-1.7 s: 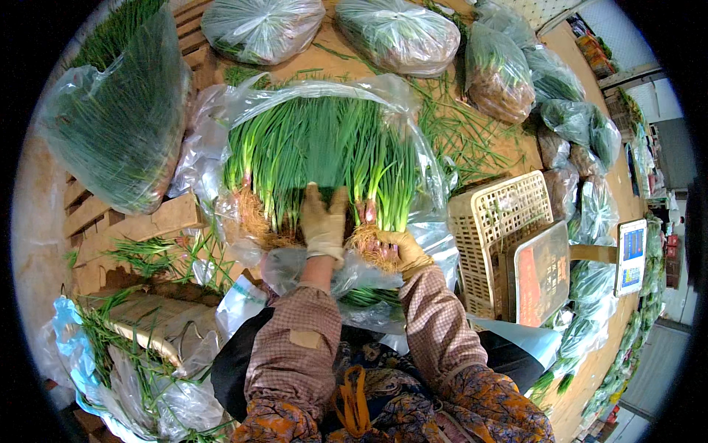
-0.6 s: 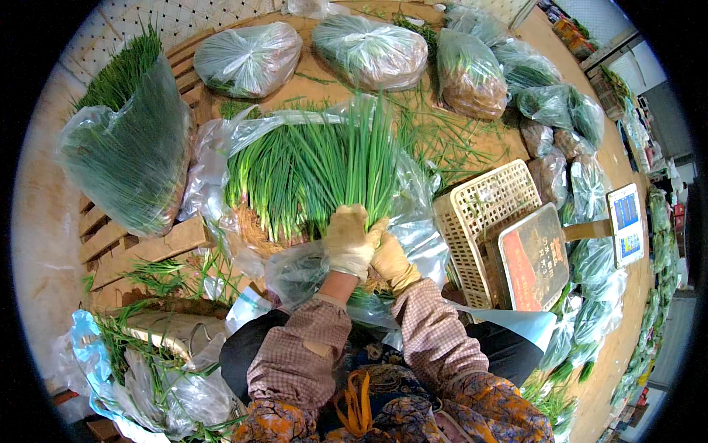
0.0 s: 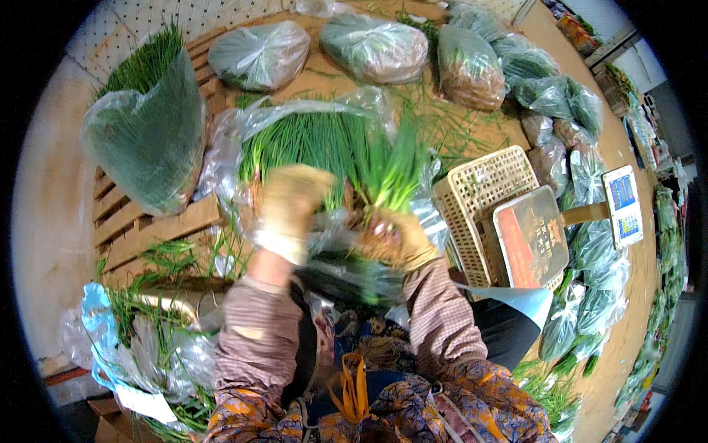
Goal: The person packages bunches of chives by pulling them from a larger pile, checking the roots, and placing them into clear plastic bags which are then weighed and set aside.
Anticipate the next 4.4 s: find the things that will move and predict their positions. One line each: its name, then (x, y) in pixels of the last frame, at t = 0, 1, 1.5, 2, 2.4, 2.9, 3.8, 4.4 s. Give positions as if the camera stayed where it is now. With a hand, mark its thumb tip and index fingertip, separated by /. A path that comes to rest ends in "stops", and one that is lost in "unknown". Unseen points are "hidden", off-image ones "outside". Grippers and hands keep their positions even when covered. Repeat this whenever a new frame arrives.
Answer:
clear plastic bag: (343, 271) (334, 266) (315, 265) (331, 257) (399, 253) (580, 249) (550, 241) (598, 269)
bunch of chives: (387, 183) (393, 150) (289, 202) (341, 258) hidden hidden hidden hidden
left hand: (322, 180)/(323, 175) (315, 230)/(312, 219) (254, 201)/(262, 193) (243, 200)/(253, 190) (101, 153)/(119, 74) (587, 174)/(590, 147) (523, 212)/(516, 188) (598, 277)/(593, 268)
right hand: (391, 211)/(386, 209) (358, 209)/(359, 183) (337, 250)/(337, 230) (428, 272)/(432, 265) (556, 246)/(563, 233) (626, 280)/(635, 270) (614, 335)/(637, 327) (620, 301)/(614, 264)

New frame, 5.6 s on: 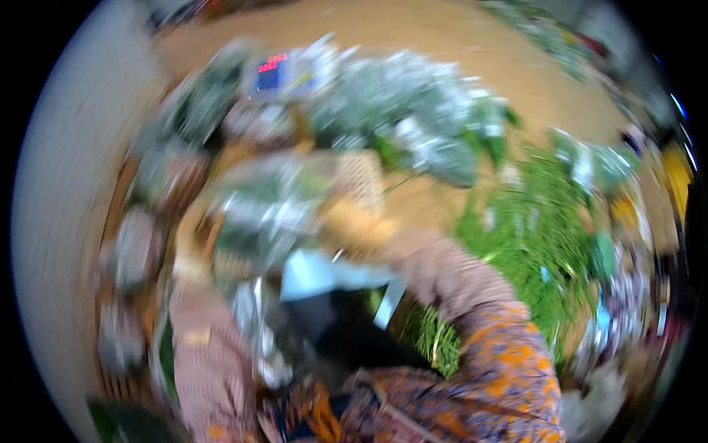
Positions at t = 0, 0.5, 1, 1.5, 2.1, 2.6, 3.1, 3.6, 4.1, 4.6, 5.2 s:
clear plastic bag: (271, 210) (257, 226) (257, 226) (257, 226) (257, 226) (257, 229) (226, 236) (178, 319) (187, 83) (217, 85) (217, 85)
light blue label strip: (326, 275) (326, 275) (305, 319) (345, 312) (336, 344) (330, 330) stops
small white sticker label: hidden hidden hidden hidden (355, 196) (309, 220) hidden hidden hidden hidden hidden
left hand: (191, 215)/(198, 208) (271, 311)/(273, 300) (257, 301)/(277, 286) (322, 357)/(325, 345) (317, 382)/(319, 354) (251, 388)/(246, 370) (198, 392)/(197, 380) (202, 379)/(201, 363) (179, 409)/(173, 400) outside (300, 442)/outside
right hand: (325, 240)/(316, 231) (299, 284)/(300, 267) (307, 309)/(291, 311) (384, 271)/(360, 258) (350, 191)/(349, 188) (279, 261)/(280, 212) (194, 238)/(200, 234) (120, 262)/(130, 261) (166, 80)/(172, 65) (216, 327)/(214, 322) (215, 371)/(211, 367)

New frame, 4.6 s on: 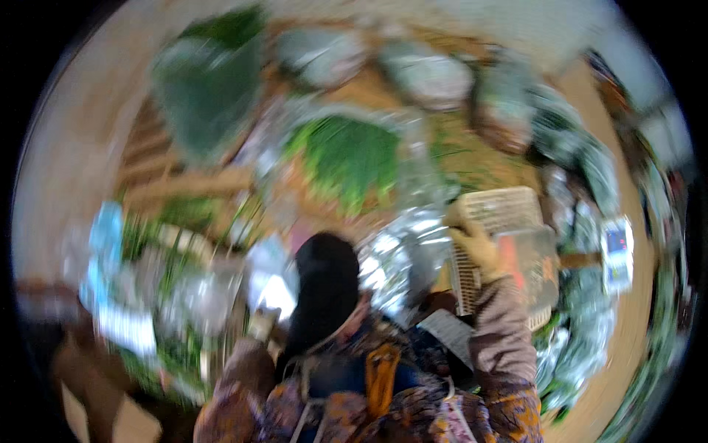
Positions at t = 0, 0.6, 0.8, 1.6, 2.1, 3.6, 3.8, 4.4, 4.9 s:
clear plastic bag: hidden (275, 289) (250, 283) (252, 249) (204, 134) (402, 235) (410, 227) (370, 255) (424, 267)
left hand: (256, 294)/(250, 295) (273, 301)/(271, 306) (248, 291)/(251, 292) (199, 220)/(192, 214) (168, 108)/(188, 95) (328, 200)/(329, 188) (345, 213)/(350, 211) (351, 232)/(357, 243) (386, 246)/(386, 248)
right hand: (451, 232)/(446, 223) (429, 250)/(423, 238) (331, 293)/(322, 278) (238, 319)/(246, 296) (283, 255)/(268, 231) (453, 214)/(454, 210) (458, 253)/(440, 257) (419, 248)/(404, 248) (395, 257)/(395, 228)

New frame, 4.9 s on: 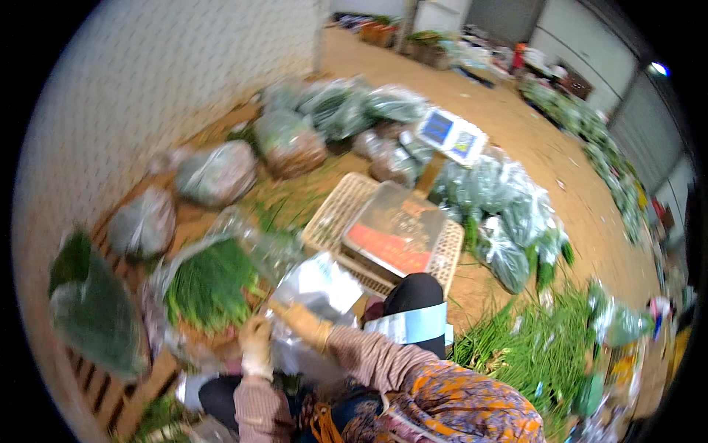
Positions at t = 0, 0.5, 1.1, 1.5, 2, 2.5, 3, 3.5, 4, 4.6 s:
clear plastic bag: (310, 310) (239, 299) (311, 320) (297, 332) (309, 294) (266, 281) (283, 310) (272, 319) (296, 339) (246, 352)
bunch of chives: hidden hidden hidden hidden hidden hidden hidden hidden (237, 275) (235, 289)
left hand: (269, 322)/(271, 323) (146, 374)/(142, 367) (195, 375)/(184, 370) (278, 312)/(275, 311) (271, 299)/(271, 296) (180, 329)/(175, 328) (229, 294)/(229, 281) (243, 352)/(240, 348) (271, 363)/(252, 334) (228, 357)/(217, 343)
right hand: (287, 322)/(269, 305) (313, 262)/(304, 256) (320, 265)/(312, 272) (265, 300)/(265, 305) (277, 293)/(277, 292) (353, 226)/(351, 229) (313, 252)/(309, 248) (287, 310)/(282, 303) (274, 294)/(275, 291) (247, 323)/(261, 299)

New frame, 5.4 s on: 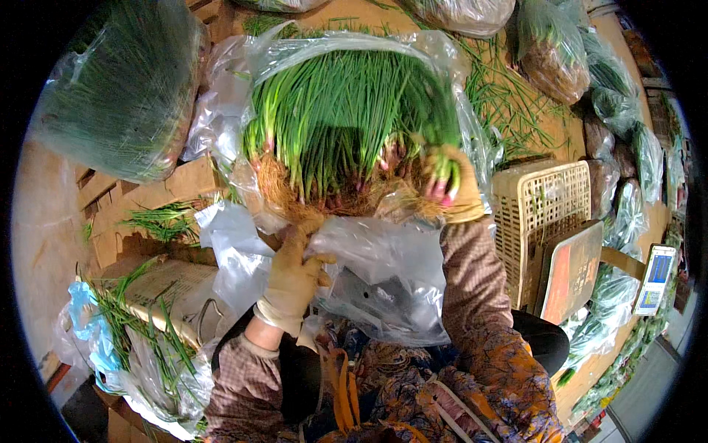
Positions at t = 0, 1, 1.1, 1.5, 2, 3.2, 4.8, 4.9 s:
clear plastic bag: (376, 277) (363, 269) (352, 270) (367, 265) (367, 265) (372, 264) (350, 271) (357, 273)
bunch of chives: (437, 138) (389, 257) (389, 257) (389, 257) (389, 257) (389, 257) hidden hidden
bunch of chives: (371, 127) (397, 122) (378, 126) (388, 111) (385, 100) (389, 101) (342, 244) (360, 257)
left hand: (320, 257)/(319, 223) (311, 258)/(299, 262) (315, 257)/(304, 261) (313, 262)/(299, 261) (323, 265)/(307, 265) (327, 265)/(311, 264) (270, 235)/(266, 194) (255, 238)/(259, 200)
right hand: (441, 152)/(427, 153) (362, 178)/(371, 163) (360, 168)/(367, 155) (390, 146)/(424, 130) (368, 152)/(411, 118) (372, 140)/(409, 119) (406, 287)/(395, 275) (410, 287)/(406, 266)

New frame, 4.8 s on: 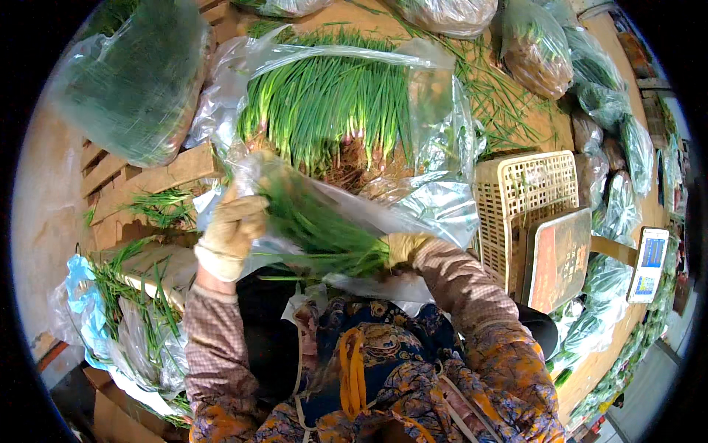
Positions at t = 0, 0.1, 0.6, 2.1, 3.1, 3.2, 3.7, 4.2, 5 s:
clear plastic bag: (326, 238) (331, 238) (333, 232) (343, 220) (335, 273) (327, 295) (318, 246) (348, 252) (620, 388)
bunch of chives: (326, 227) (344, 242) hidden hidden hidden hidden hidden hidden hidden
bunch of chives: (382, 111) (382, 111) (376, 104) (381, 101) (340, 168) (296, 194) (337, 233) (348, 243) (531, 288)
left hand: (254, 200)/(254, 168) (240, 201)/(246, 170) (284, 227)/(290, 233) (300, 234)/(307, 231) (264, 181)/(280, 162) (254, 188)/(262, 163) (223, 179)/(244, 169) (216, 170)/(219, 180) unknown
right hand: (388, 268)/(378, 258) (393, 271)/(390, 252) (364, 150)/(399, 134) (370, 137)/(388, 135) (364, 241)/(343, 191) (343, 258)/(322, 212) (386, 255)/(382, 228) (468, 303)/(468, 284) (636, 403)/(643, 400)

